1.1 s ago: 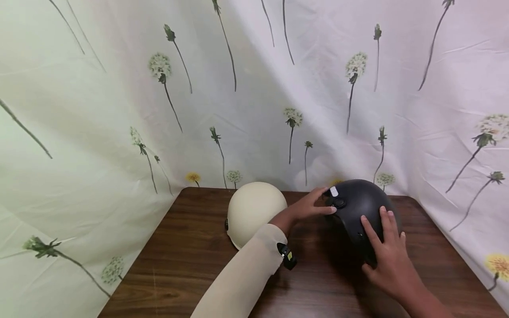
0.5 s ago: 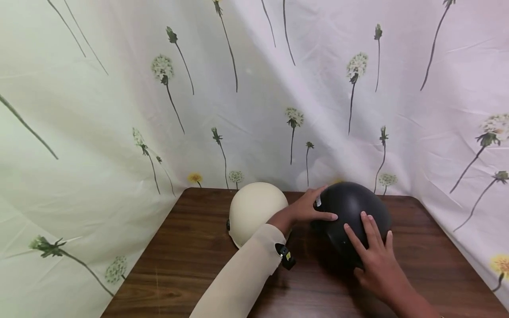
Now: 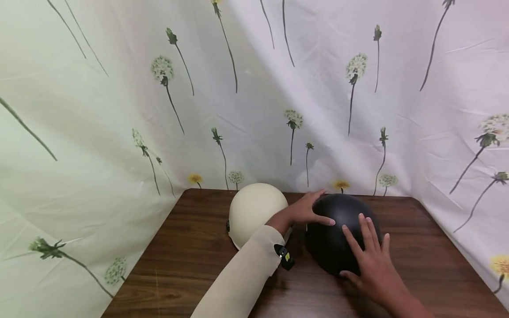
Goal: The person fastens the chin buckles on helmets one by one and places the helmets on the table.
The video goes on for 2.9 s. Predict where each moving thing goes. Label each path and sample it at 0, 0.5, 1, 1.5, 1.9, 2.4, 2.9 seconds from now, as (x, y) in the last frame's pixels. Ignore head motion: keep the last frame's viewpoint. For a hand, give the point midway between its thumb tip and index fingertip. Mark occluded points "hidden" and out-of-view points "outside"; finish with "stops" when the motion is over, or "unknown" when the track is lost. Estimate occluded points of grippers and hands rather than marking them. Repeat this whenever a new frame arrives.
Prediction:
black helmet: (342, 233) (341, 234) (340, 233) (337, 231) (335, 229) stops
right hand: (333, 250) (333, 243) (331, 238) (337, 226) (335, 223) stops

